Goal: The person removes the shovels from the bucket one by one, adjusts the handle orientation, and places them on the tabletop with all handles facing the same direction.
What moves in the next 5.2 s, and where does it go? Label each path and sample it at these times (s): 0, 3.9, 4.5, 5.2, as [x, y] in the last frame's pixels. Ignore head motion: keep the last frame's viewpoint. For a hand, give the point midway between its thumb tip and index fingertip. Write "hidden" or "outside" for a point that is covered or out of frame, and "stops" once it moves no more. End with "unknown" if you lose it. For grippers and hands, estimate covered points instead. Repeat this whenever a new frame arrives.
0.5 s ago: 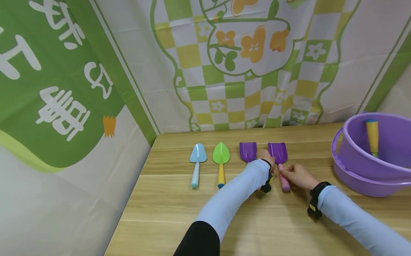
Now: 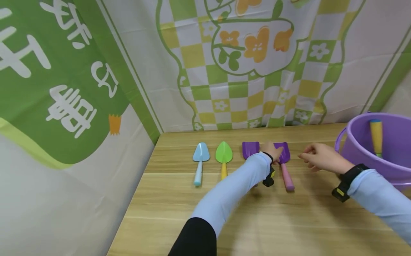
yellow shovel with wooden handle: hidden [336, 119] [290, 135] [239, 170]
left hand: [273, 152] [305, 126] [268, 135] [222, 156]
right hand: [292, 154] [344, 121] [288, 142] [235, 181]

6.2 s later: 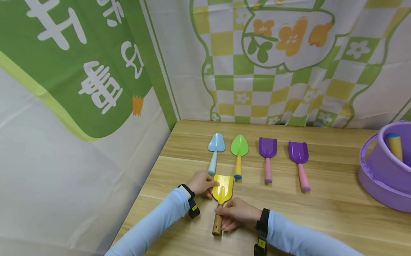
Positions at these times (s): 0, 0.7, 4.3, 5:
yellow shovel with wooden handle: [221, 203] [223, 203] [232, 221] [232, 221]
green shovel with yellow handle and blue cap: [396, 149] [396, 149] [406, 153] [408, 143]
left hand: [211, 185] [211, 184] [395, 167] [364, 153]
right hand: [213, 213] [215, 215] [383, 139] [374, 129]

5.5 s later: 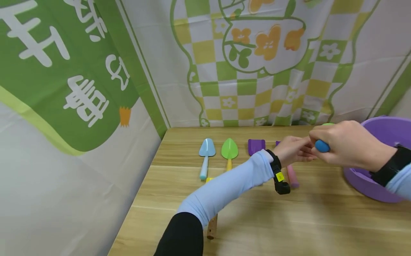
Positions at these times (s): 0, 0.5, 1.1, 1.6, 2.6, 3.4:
green shovel with yellow handle and blue cap: [324, 138] [302, 154] [272, 156] [250, 169] [245, 200] [246, 202]
left hand: [307, 143] [292, 154] [262, 154] [242, 167] [240, 203] [241, 211]
right hand: [311, 147] [285, 172] [267, 170] [250, 189] [239, 215] [239, 222]

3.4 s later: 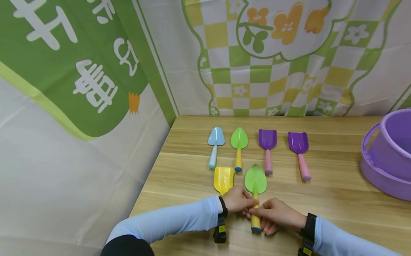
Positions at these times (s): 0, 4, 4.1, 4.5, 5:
pale green shovel with wooden handle: hidden hidden hidden [332, 139] [305, 157]
left hand: [250, 203] [328, 131] [323, 130] [307, 135] [285, 148]

